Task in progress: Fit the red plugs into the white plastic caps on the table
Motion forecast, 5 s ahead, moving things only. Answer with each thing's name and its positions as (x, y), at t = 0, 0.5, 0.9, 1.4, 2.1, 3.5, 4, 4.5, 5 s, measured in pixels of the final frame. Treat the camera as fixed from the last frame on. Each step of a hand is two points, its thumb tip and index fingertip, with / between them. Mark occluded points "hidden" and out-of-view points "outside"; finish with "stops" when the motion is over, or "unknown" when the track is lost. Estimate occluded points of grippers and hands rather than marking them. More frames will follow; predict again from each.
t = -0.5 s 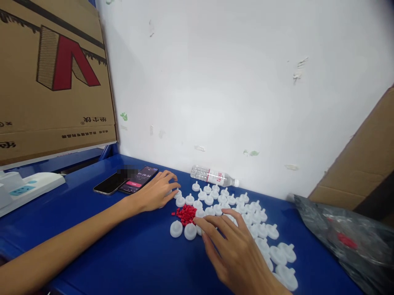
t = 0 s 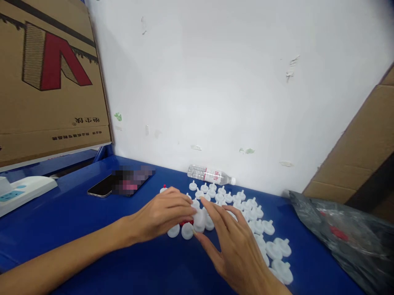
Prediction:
white plastic cap: (199, 221) (209, 222) (208, 223) (204, 222) (199, 227) (179, 181) (174, 190) (173, 193) (172, 195)
left hand: (188, 217)/(199, 213) (176, 203)/(173, 209) (172, 214)/(170, 218) (184, 209)/(191, 211) (192, 226)/(201, 222) (172, 182)/(181, 179) (172, 187)/(174, 190) (175, 188)/(179, 184) (194, 181)/(192, 184)
right hand: (202, 229)/(201, 202) (206, 227)/(202, 210) (203, 231)/(202, 211) (206, 227)/(202, 204) (202, 232)/(200, 221) (205, 229)/(202, 210) (206, 230)/(200, 212) (209, 228)/(200, 216) (209, 231)/(199, 224)

